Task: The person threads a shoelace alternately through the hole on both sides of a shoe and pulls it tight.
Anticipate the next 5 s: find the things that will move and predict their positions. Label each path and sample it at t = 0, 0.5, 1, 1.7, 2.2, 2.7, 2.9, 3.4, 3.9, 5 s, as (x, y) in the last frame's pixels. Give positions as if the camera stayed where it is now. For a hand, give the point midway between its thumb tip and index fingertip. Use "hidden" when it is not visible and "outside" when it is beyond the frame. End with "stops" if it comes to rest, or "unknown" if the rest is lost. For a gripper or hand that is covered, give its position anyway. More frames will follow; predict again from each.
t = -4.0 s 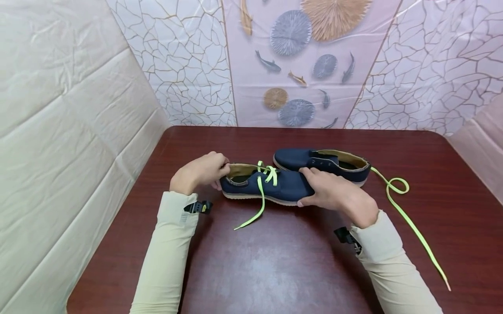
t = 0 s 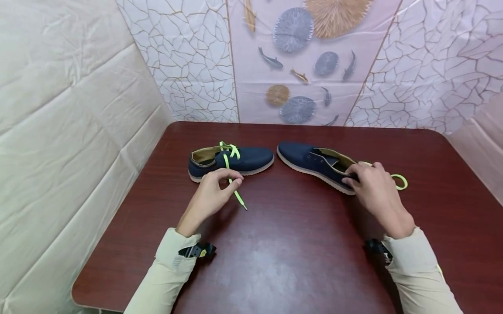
navy shoe with tan lining: (321, 166) (308, 176) (302, 181) (297, 189) (283, 195) (283, 206) (282, 207) (284, 207) (283, 207) (276, 206)
neon green shoelace: (401, 188) (401, 188) (401, 188) (401, 188) (401, 188) (401, 188) (401, 188) (401, 188) (404, 181) (380, 200)
left hand: (247, 180) (269, 184) (292, 175) (284, 180) (269, 177) (270, 184) (269, 184) (274, 187) (290, 203) (282, 201)
right hand: (348, 178) (319, 191) (297, 200) (302, 189) (324, 185) (325, 191) (325, 194) (360, 177) (364, 183) (341, 188)

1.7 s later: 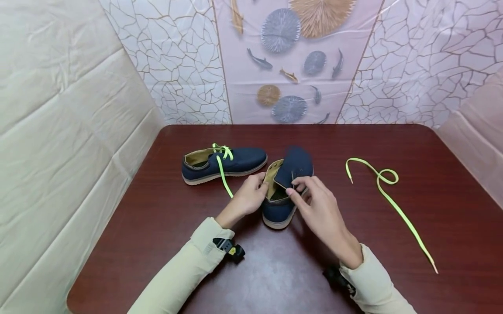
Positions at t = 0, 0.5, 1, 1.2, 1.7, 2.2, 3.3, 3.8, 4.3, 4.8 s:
navy shoe with tan lining: (287, 187) (274, 194) (275, 205) (275, 206) (277, 205) (276, 206) (269, 205) stops
neon green shoelace: (388, 199) (388, 199) (388, 199) (388, 199) (388, 199) (383, 175) (328, 195) (305, 202) (334, 205) (335, 207)
left hand: (277, 179) (262, 176) (263, 184) (262, 183) (267, 186) (283, 202) (274, 200) (273, 202) (274, 202) (278, 202)
right hand: (294, 187) (316, 182) (317, 188) (317, 192) (352, 173) (355, 179) (332, 185) (297, 203) (288, 211) (287, 210)

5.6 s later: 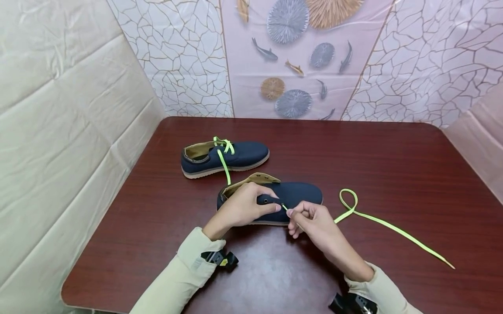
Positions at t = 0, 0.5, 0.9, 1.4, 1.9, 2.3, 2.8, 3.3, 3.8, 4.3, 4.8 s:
neon green shoelace: (361, 214) (357, 218) (358, 221) (359, 222) (355, 223) (352, 224) (349, 223) (333, 224) (293, 234) (283, 208) (278, 200)
left hand: (285, 205) (285, 209) (282, 202) (287, 201) (287, 201) (283, 188) (286, 202) (278, 181) (269, 155) (244, 132) (207, 114)

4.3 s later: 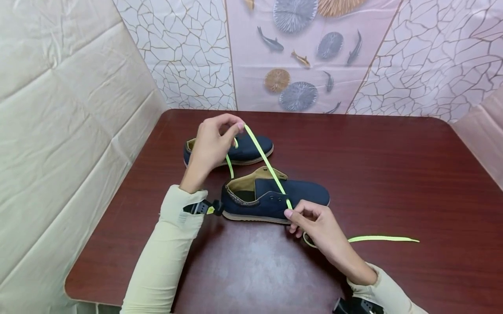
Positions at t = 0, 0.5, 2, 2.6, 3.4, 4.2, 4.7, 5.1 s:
neon green shoelace: (289, 205) (285, 197) (280, 193) (282, 191) (288, 201) stops
left hand: (249, 125) (211, 107) (185, 91) (227, 110) (290, 143) (291, 151) (286, 175) (286, 170)
right hand: (292, 217) (292, 213) (293, 233) (299, 221) (284, 152) (293, 158) (290, 173) (289, 181)

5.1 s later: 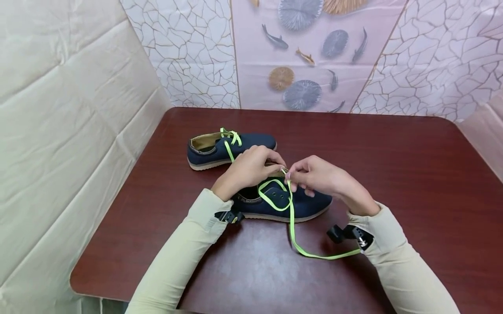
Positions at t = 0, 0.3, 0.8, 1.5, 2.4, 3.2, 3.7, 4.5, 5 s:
left hand: (289, 169) (289, 166) (288, 164) (291, 171) (280, 168) (277, 132) (269, 116) (244, 99) (252, 102)
right hand: (292, 180) (293, 184) (292, 182) (293, 184) (295, 187) (290, 168) (284, 165) (284, 165) (288, 165)

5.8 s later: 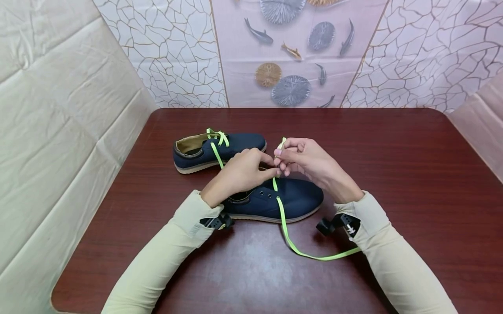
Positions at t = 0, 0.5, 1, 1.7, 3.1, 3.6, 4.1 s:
left hand: (283, 169) (280, 161) (271, 134) (249, 112) (276, 146) (262, 136) (260, 140)
right hand: (280, 154) (282, 160) (273, 167) (279, 163) (275, 163) (276, 173) (280, 172)

